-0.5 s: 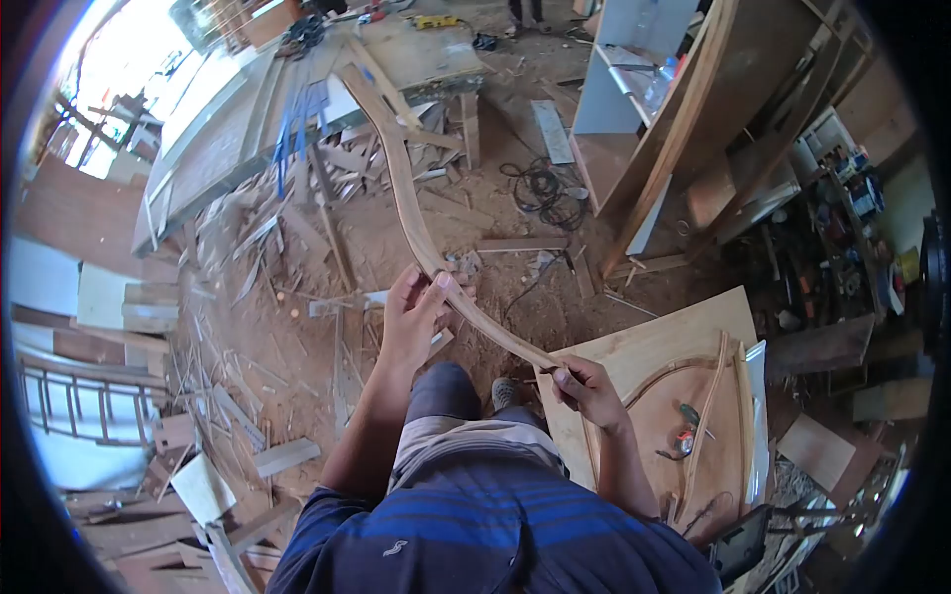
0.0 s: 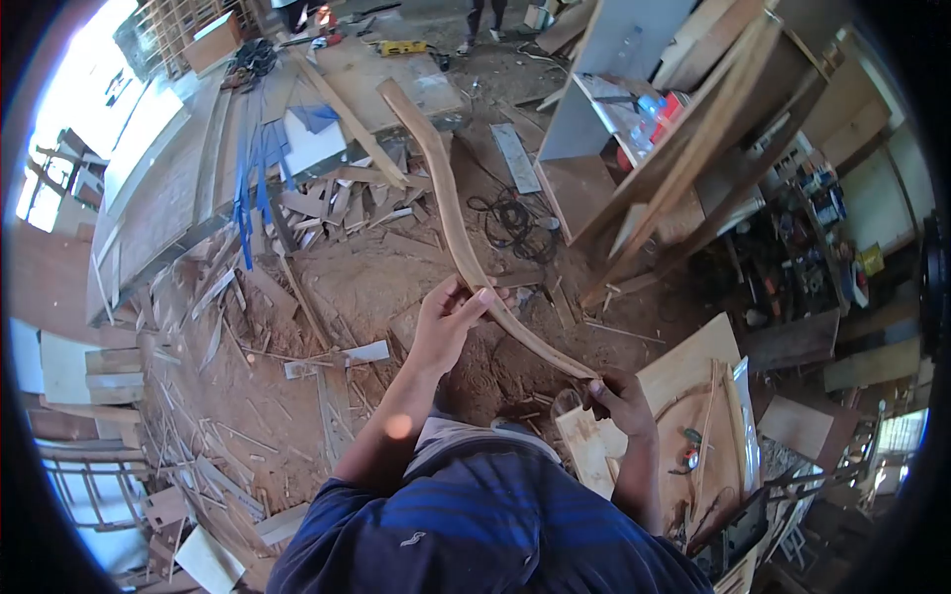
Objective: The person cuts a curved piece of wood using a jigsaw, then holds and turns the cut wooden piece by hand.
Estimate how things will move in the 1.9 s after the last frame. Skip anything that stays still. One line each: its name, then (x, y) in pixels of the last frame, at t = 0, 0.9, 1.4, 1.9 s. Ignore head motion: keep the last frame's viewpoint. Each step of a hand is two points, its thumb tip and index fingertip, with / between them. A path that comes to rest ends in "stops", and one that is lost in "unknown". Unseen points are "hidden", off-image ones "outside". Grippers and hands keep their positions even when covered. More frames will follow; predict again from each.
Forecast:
curved wooden strip: (461, 249) (354, 114) (332, 111) (325, 118)
left hand: (484, 291)/(490, 282) (419, 131)/(418, 132) (351, 129)/(360, 131) (361, 129)/(373, 134)
right hand: (592, 380)/(582, 390) (464, 148)/(457, 156) (446, 101)/(441, 104) (408, 52)/(406, 44)

